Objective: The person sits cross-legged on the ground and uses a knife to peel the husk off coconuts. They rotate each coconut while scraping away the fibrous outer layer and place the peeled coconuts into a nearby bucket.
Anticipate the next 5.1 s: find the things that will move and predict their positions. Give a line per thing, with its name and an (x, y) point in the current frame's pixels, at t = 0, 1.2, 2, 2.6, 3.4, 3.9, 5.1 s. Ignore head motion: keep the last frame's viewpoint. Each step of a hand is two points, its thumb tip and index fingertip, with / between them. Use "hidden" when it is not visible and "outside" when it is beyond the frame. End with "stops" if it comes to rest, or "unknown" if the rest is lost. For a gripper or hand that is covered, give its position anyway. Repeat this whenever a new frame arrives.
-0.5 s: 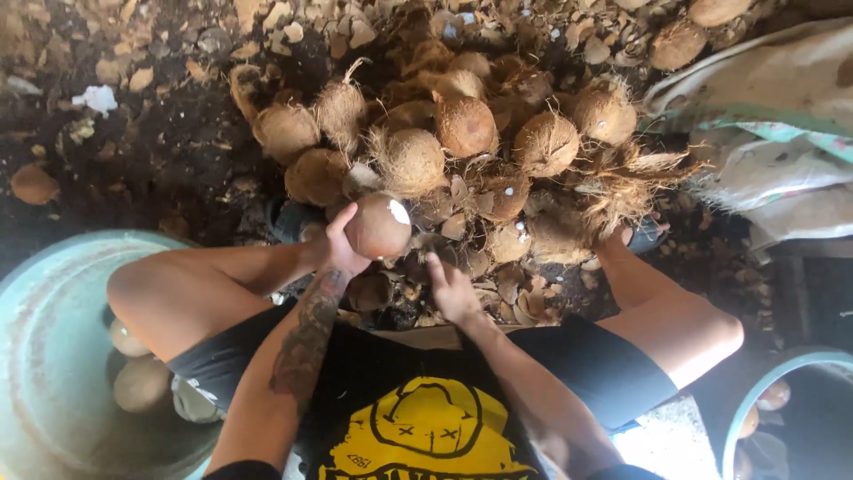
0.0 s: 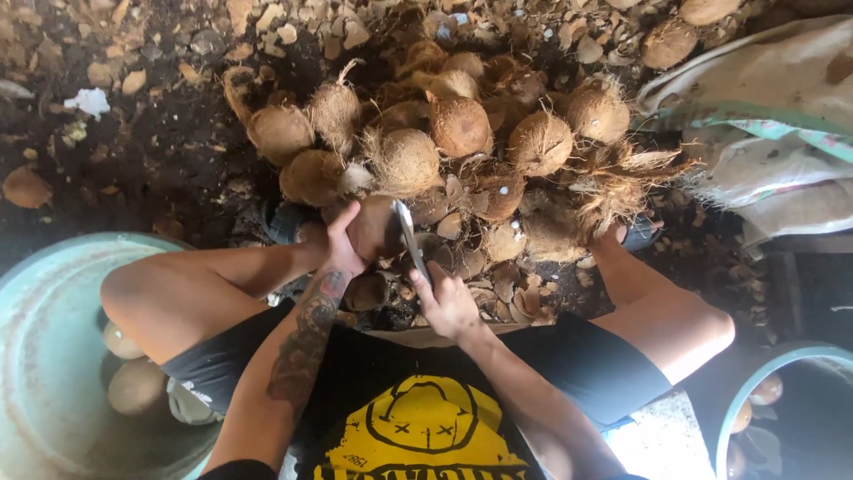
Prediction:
curved knife with a dark handle: (412, 248) (422, 261) (400, 268) (430, 245) (414, 262) (456, 229) (413, 262)
left hand: (360, 203)/(379, 204) (361, 210)/(379, 212) (373, 214)/(377, 205) (363, 205)/(376, 198) (355, 208)/(375, 205) (344, 202)/(383, 187) (352, 209)/(383, 196)
right hand: (410, 282)/(419, 288) (426, 298)/(423, 272) (403, 303)/(413, 293) (426, 261)/(427, 282) (424, 293)/(425, 290) (451, 256)/(451, 259) (428, 293)/(427, 287)

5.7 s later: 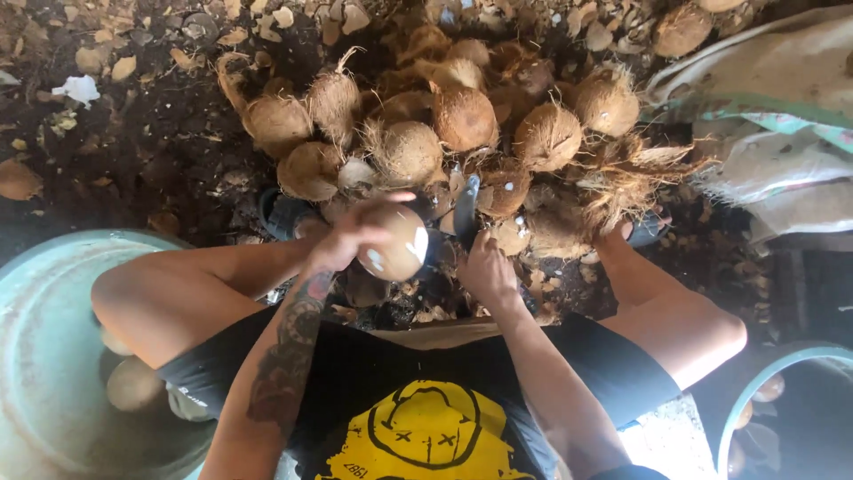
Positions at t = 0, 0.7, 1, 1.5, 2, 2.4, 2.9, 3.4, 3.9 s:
smooth brown coconut with a white patch: (393, 241) (382, 260) (397, 244) (384, 224) (411, 220) (360, 156) outside (211, 349) (244, 342)
curved knife with a dark handle: (467, 220) (468, 200) (503, 103) (494, 133) (487, 144) hidden hidden hidden hidden
left hand: (396, 236)/(418, 193) (408, 257)/(391, 210) (390, 223)/(399, 196) (359, 189)/(384, 181) (387, 194)/(390, 191) (334, 187)/(305, 151) (24, 360)/outside (237, 369)/(191, 338) (260, 351)/(223, 341)
right hand: (458, 257)/(483, 238) (475, 233)/(474, 199) (486, 147)/(516, 112) (477, 142)/(489, 129) (437, 177)/(420, 191) (390, 106)/(350, 109) outside/(16, 286) (227, 315)/(234, 304) (241, 312)/(243, 298)

